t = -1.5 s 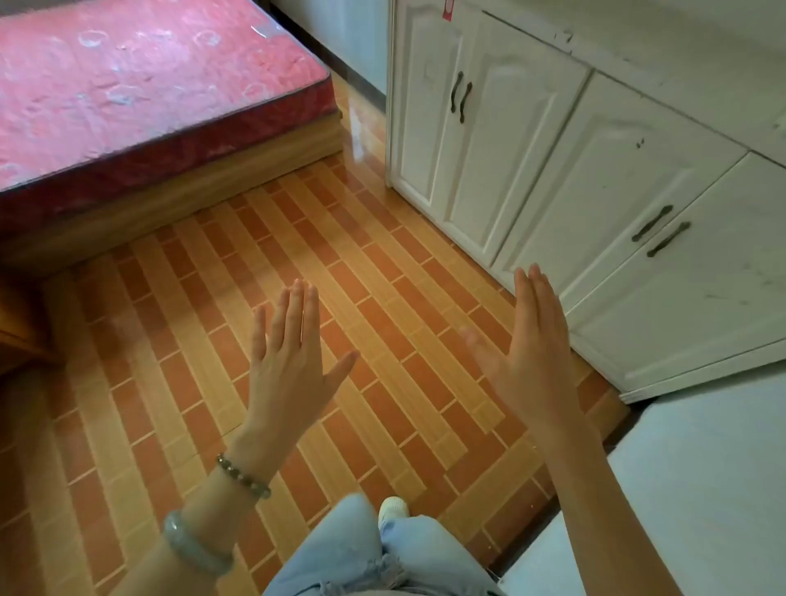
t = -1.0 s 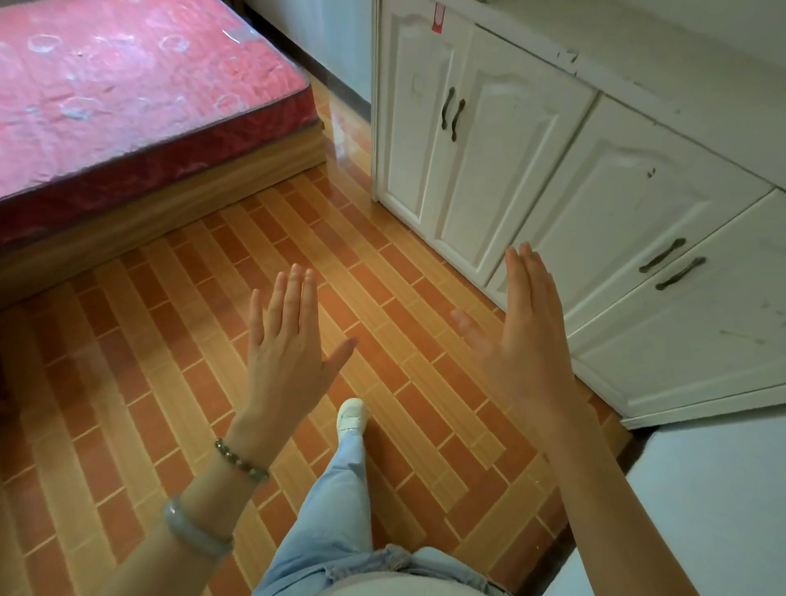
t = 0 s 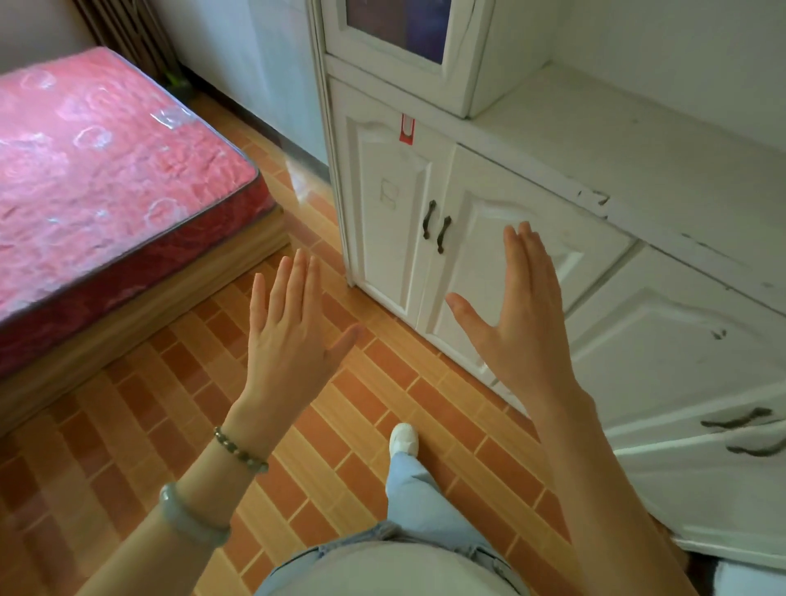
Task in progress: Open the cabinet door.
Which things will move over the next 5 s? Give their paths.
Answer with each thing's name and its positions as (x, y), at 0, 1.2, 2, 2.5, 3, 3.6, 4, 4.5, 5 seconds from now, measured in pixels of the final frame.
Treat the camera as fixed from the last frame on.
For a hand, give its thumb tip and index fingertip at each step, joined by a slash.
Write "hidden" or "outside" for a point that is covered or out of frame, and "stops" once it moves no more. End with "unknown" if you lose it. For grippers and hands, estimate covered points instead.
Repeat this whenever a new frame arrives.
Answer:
white cabinet door with glass pane: (399, 43) (399, 43) (399, 43) (399, 43) (399, 43) outside outside outside outside
left hand: (359, 322)/(309, 263) (380, 76)/(367, 36) outside outside outside outside outside unknown
right hand: (453, 290)/(512, 226) (405, 64)/(456, 39) outside outside outside outside outside outside unknown

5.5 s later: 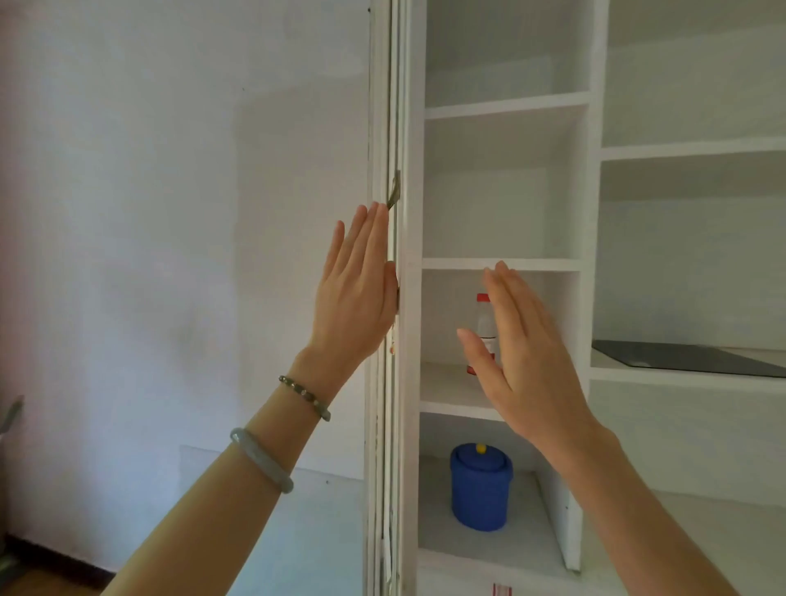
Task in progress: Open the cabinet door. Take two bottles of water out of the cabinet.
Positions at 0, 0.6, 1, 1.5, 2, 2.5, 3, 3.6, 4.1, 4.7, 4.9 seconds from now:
white cabinet door with glass pane: (393, 252) (356, 257) (350, 265) (349, 273) (348, 294) stops
red-capped water bottle, partly full: (483, 335) (483, 335) (483, 335) (483, 335) (483, 335) (483, 335) (483, 335) (480, 338) (476, 336) (467, 345) (472, 354)
left hand: (381, 257)/(376, 211) (312, 270)/(305, 216) (309, 281)/(284, 221) (309, 287)/(293, 232) (459, 391)/(432, 336) (519, 368)/(486, 331) (492, 354)/(465, 327) (496, 359)/(475, 343) (491, 359)/(471, 342) (485, 369)/(463, 353) (494, 378)/(466, 362)
right hand: (461, 326)/(486, 269) (390, 323)/(414, 265) (364, 331)/(389, 273) (388, 341)/(414, 281) (492, 365)/(513, 316) (554, 362)/(569, 324) (506, 350)/(523, 323) (495, 362)/(515, 349) (499, 367)/(518, 350) (495, 373)/(508, 348) (509, 390)/(517, 360)

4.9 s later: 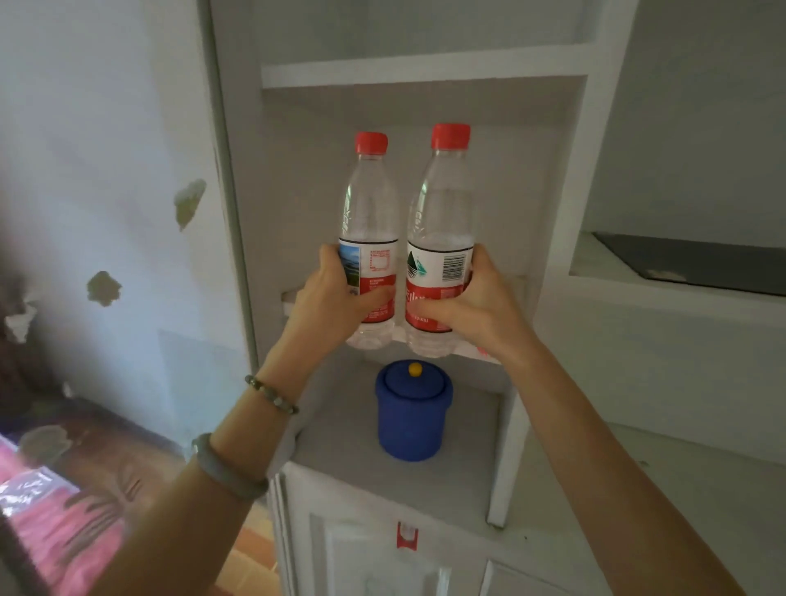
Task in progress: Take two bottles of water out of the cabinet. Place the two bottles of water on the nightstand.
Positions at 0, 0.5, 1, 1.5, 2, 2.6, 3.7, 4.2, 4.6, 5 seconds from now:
red-capped water bottle, partly full: (368, 242) (270, 330) hidden hidden hidden hidden hidden hidden hidden hidden
red-capped water bottle, nearly full: (441, 243) (393, 327) outside hidden hidden hidden hidden hidden hidden hidden
left hand: (393, 284)/(357, 256) (323, 390)/(247, 344) unknown
right hand: (407, 306)/(439, 255) (358, 426)/(391, 340) outside unknown

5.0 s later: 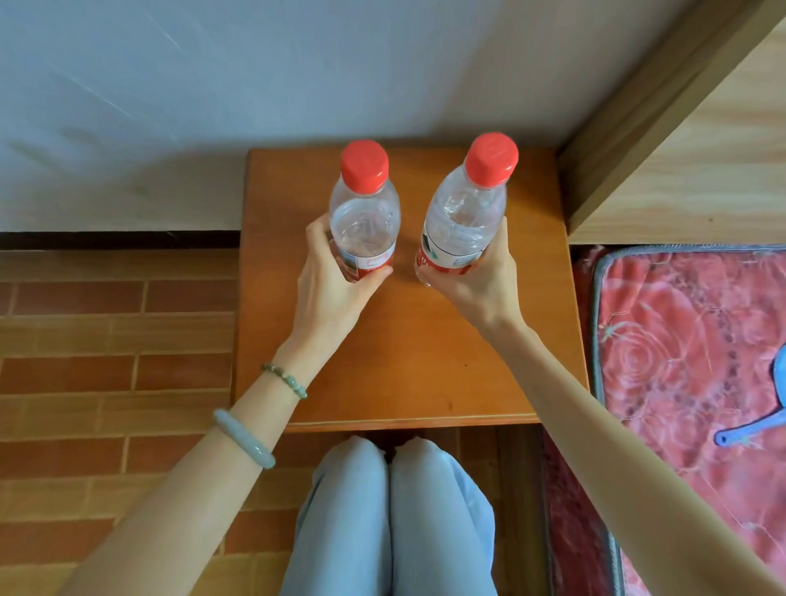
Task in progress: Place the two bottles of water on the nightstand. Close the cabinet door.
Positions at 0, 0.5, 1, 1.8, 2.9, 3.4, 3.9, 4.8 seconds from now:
red-capped water bottle, partly full: (365, 216) (367, 222) (361, 196) hidden hidden hidden hidden hidden
left hand: (394, 269)/(342, 219) (392, 283)/(339, 222) (359, 333)/(230, 105) unknown
right hand: (422, 268)/(466, 218) (419, 276)/(466, 220) (563, 351)/(710, 94) unknown

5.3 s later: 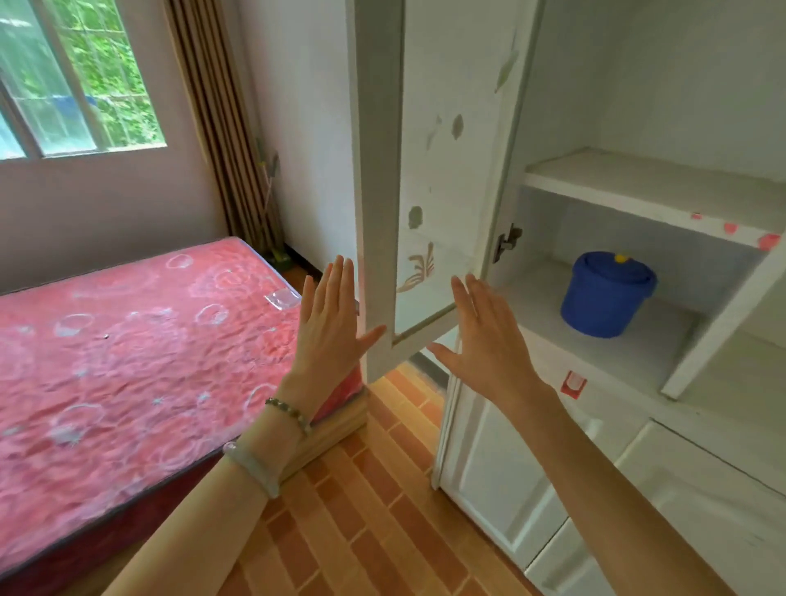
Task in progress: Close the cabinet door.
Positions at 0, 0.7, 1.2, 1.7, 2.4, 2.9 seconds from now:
white cabinet door with glass pane: (436, 154) (436, 172) (509, 208) (617, 192) (628, 149) (629, 155)
left hand: (385, 327)/(346, 266) (396, 352)/(365, 270) (505, 409)/(482, 309) (645, 441)/(646, 334) (699, 407)/(709, 315) (717, 391)/(726, 302)
right hand: (424, 340)/(454, 272) (427, 333)/(457, 270) (529, 387)/(575, 324) (681, 427)/(765, 363) (780, 418)/outside (767, 407)/outside

